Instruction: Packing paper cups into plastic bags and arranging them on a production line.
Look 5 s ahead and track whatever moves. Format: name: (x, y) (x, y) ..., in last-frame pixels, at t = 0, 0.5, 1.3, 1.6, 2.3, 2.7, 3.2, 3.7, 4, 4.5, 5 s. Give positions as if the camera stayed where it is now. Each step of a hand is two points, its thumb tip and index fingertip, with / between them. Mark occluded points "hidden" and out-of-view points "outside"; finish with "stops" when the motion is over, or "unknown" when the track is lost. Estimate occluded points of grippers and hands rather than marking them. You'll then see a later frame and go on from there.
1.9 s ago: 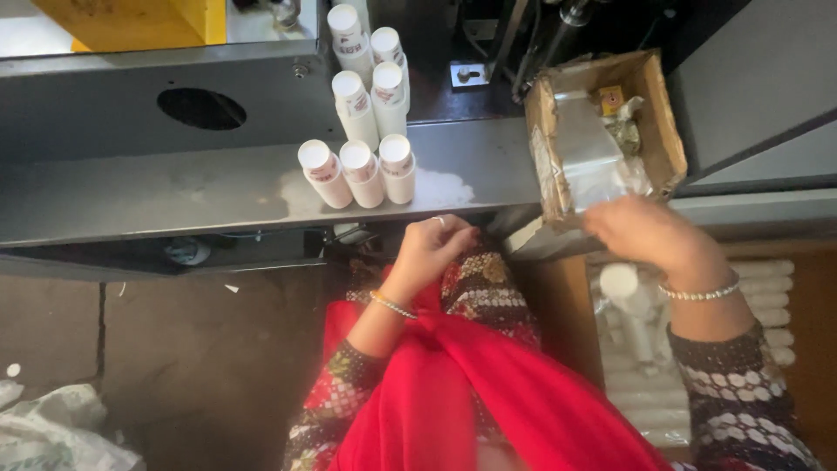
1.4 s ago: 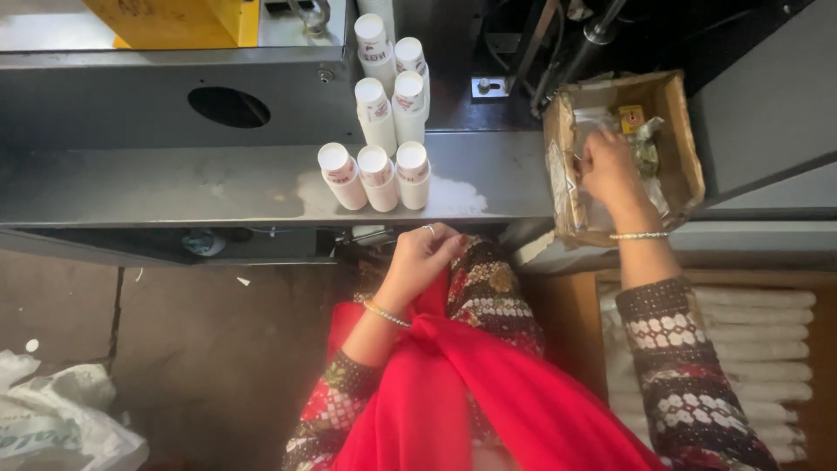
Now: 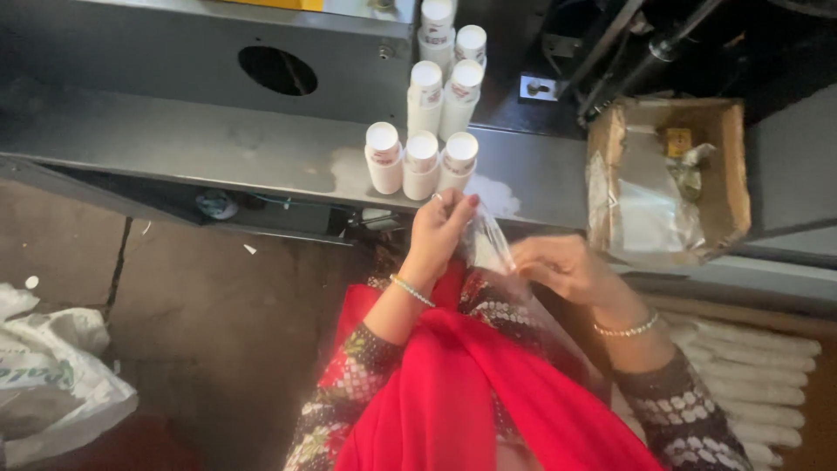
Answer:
stack of white paper cups: (460, 98) (455, 99) (482, 184) (482, 184) (482, 184) (483, 240) (516, 306) (588, 308) hidden hidden hidden
clear plastic bag: (504, 262) (479, 284) (484, 296) (499, 279) (522, 205) (485, 244) (518, 303) (589, 309) hidden hidden hidden
clear plastic bag: hidden hidden hidden hidden hidden hidden hidden hidden hidden (642, 167) (557, 280)
left hand: (475, 202)/(474, 213) (471, 246)/(455, 252) (475, 261)/(491, 236) (466, 256)/(478, 258) (473, 196)/(478, 192) (455, 224)/(456, 220) (496, 226)/(504, 224) (545, 273)/(542, 265) (530, 253)/(531, 249) (500, 244)/(505, 242) (521, 244)/(522, 237)
right hand: (528, 258)/(517, 261) (457, 98)/(468, 72) (494, 265)/(487, 251) (514, 249)/(514, 260) (520, 154)/(522, 156) (486, 200)/(488, 188) (514, 244)/(517, 238) (584, 307)/(597, 293) (648, 193)/(641, 195) (651, 157)/(646, 147) (590, 267)/(579, 268)

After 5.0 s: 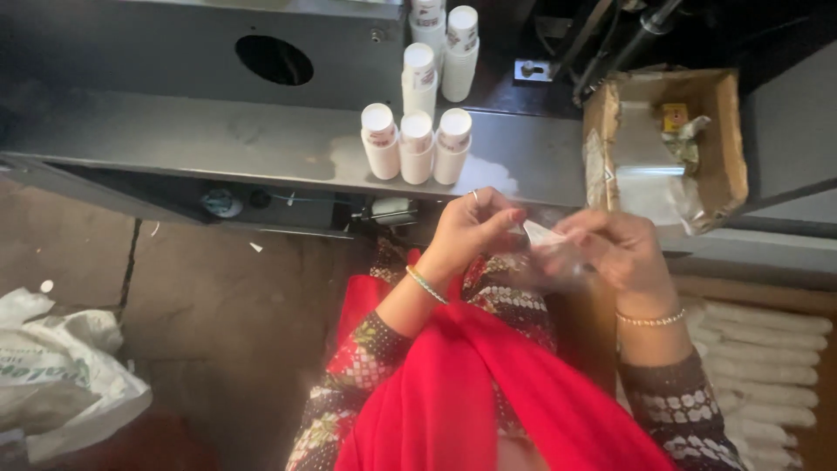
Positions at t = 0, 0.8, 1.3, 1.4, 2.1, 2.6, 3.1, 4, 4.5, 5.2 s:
stack of white paper cups: (452, 147) (452, 147) (452, 147) (450, 157) (506, 273) (594, 273) hidden hidden hidden hidden
stack of white paper cups: (459, 54) (459, 54) (459, 54) (459, 54) (459, 54) (459, 54) (459, 54) (459, 54) (459, 58) (447, 161)
clear plastic bag: (552, 251) (505, 262) (486, 155) (479, 175) (507, 270) (596, 273) hidden hidden hidden hidden
clear plastic bag: hidden hidden hidden hidden hidden hidden (644, 142) (492, 239) (453, 250) (473, 258)
left hand: (515, 218)/(517, 212) (493, 232)/(491, 238) (427, 150)/(433, 149) (429, 161)/(431, 164) (484, 196)/(490, 194) (550, 243)/(546, 234) (521, 219)/(520, 219) (477, 192)/(480, 199) (443, 215)/(437, 222) (453, 227)/(456, 222)
right hand: (584, 235)/(573, 238) (491, 219)/(496, 218) (457, 105)/(459, 105) (454, 128)/(456, 126) (506, 217)/(498, 212) (590, 278)/(597, 267) (641, 144)/(634, 138) (529, 243)/(521, 238) (445, 86)/(467, 59) (479, 189)/(476, 170)

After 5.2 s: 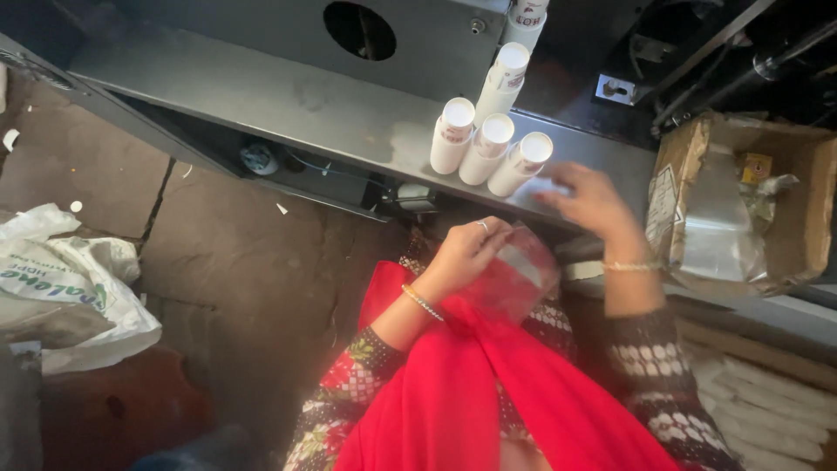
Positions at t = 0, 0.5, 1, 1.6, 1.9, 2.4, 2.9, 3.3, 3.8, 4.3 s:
stack of white paper cups: (521, 165) (521, 165) (521, 165) (521, 165) (521, 165) (514, 181) (544, 302) (552, 317) hidden hidden
clear plastic bag: (521, 272) (523, 260) (616, 301) (561, 295) (559, 271) (511, 187) (545, 299) (554, 317) hidden hidden
left hand: (506, 237)/(509, 232) (442, 217)/(460, 212) (528, 249)/(536, 245) (540, 259)/(525, 267) (535, 251)/(532, 251) (485, 189)/(484, 189) (531, 203)/(536, 197) (571, 279)/(567, 263) (546, 238)/(542, 242) (490, 223)/(486, 227)
right hand: (536, 200)/(536, 179) (563, 257)/(572, 260) (611, 273)/(569, 274) (551, 252)/(556, 253) (536, 209)/(538, 217) (525, 166)/(526, 149) (550, 227)/(548, 224) (583, 285)/(583, 267) (626, 228)/(627, 229) (475, 120)/(493, 88)

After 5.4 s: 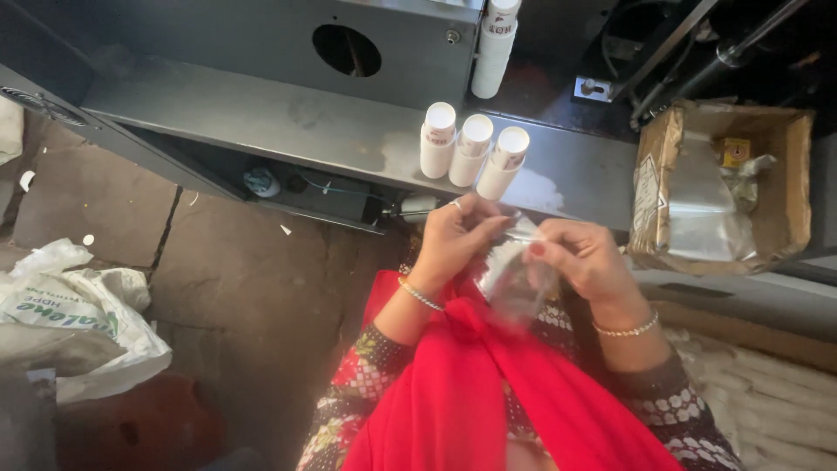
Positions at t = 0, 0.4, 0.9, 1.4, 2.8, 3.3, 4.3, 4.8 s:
stack of white paper cups: (502, 162) (502, 162) (502, 162) (509, 155) (573, 263) (669, 287) hidden hidden
clear plastic bag: (514, 272) (562, 270) (561, 296) (546, 176) (570, 260) (665, 288) hidden hidden
left hand: (503, 219)/(495, 218) (514, 233)/(526, 210) (526, 250)/(513, 254) (491, 156)/(494, 157) (557, 210)/(567, 207) (597, 218)/(598, 212) (540, 161)/(536, 172) (525, 113)/(534, 128)
right hand: (542, 251)/(534, 259) (532, 237)/(530, 237) (522, 228)/(525, 230) (524, 130)/(527, 125) (623, 182)/(625, 174) (659, 273)/(668, 264) unknown

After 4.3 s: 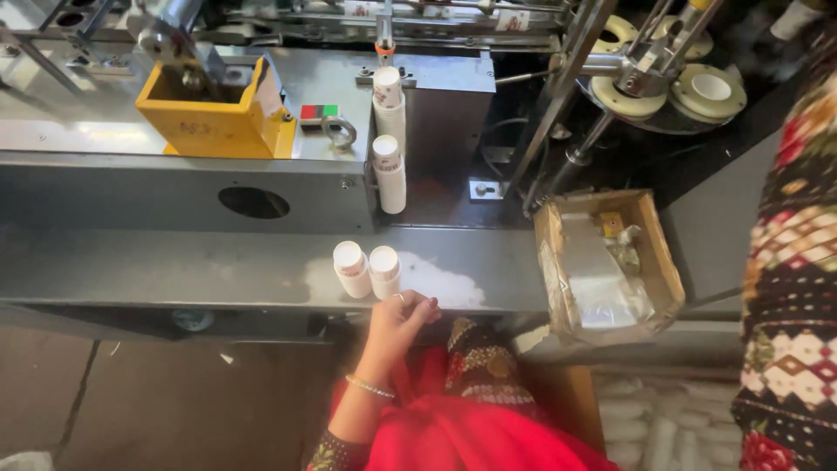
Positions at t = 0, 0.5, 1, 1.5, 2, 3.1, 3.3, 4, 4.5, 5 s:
long stack of white paper cups: hidden hidden (421, 340) (405, 314) (404, 287) (413, 265) (449, 276) (388, 302) (372, 311) (371, 306)
stack of white paper cups: hidden hidden hidden hidden hidden hidden (378, 292) (381, 257) stops
left hand: (431, 302)/(432, 309) (400, 277)/(414, 282) (344, 323)/(346, 310) (417, 333)/(402, 306) (393, 321)/(393, 321) (402, 295)/(420, 324) (408, 293)/(422, 324) (383, 325)/(388, 335) (397, 312)/(406, 328) (394, 308)/(409, 330)

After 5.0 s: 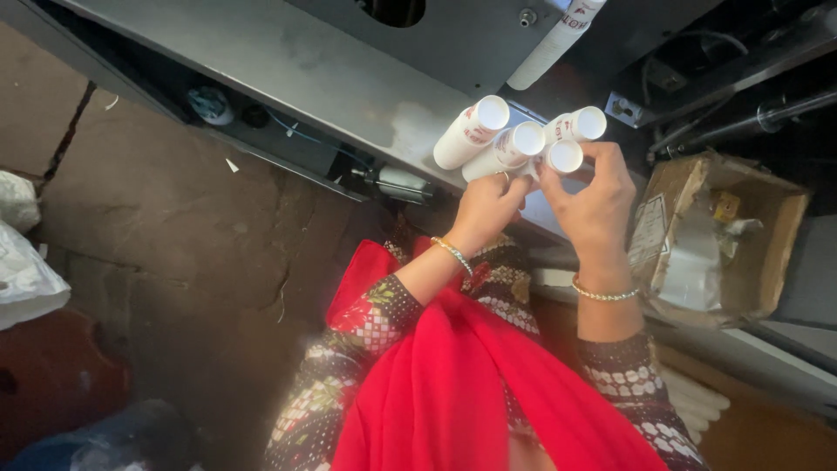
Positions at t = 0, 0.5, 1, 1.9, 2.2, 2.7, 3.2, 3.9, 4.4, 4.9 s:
stack of white paper cups: (552, 46) (552, 46) (594, 57) (563, 184) (545, 165) (555, 163) (549, 155) (533, 170) (532, 168) (542, 218)
long stack of white paper cups: (547, 162) (553, 156) (563, 136) (574, 126) stops
left hand: (528, 177)/(521, 208) (527, 190)/(510, 203) (537, 197)/(526, 198) (533, 217)/(521, 193) (509, 195)/(496, 196) (527, 181)/(518, 196) (529, 173)/(525, 201) (507, 190)/(503, 198) (520, 193)/(513, 170) (542, 247)/(523, 212)
right hand: (547, 162)/(579, 151) outside (631, 38)/(653, 16) (578, 205)/(604, 167) (555, 178)/(582, 141) (552, 174)/(579, 146) (548, 159)/(584, 139) (590, 169)/(625, 149) (523, 199)/(538, 171) (569, 251)/(576, 202)

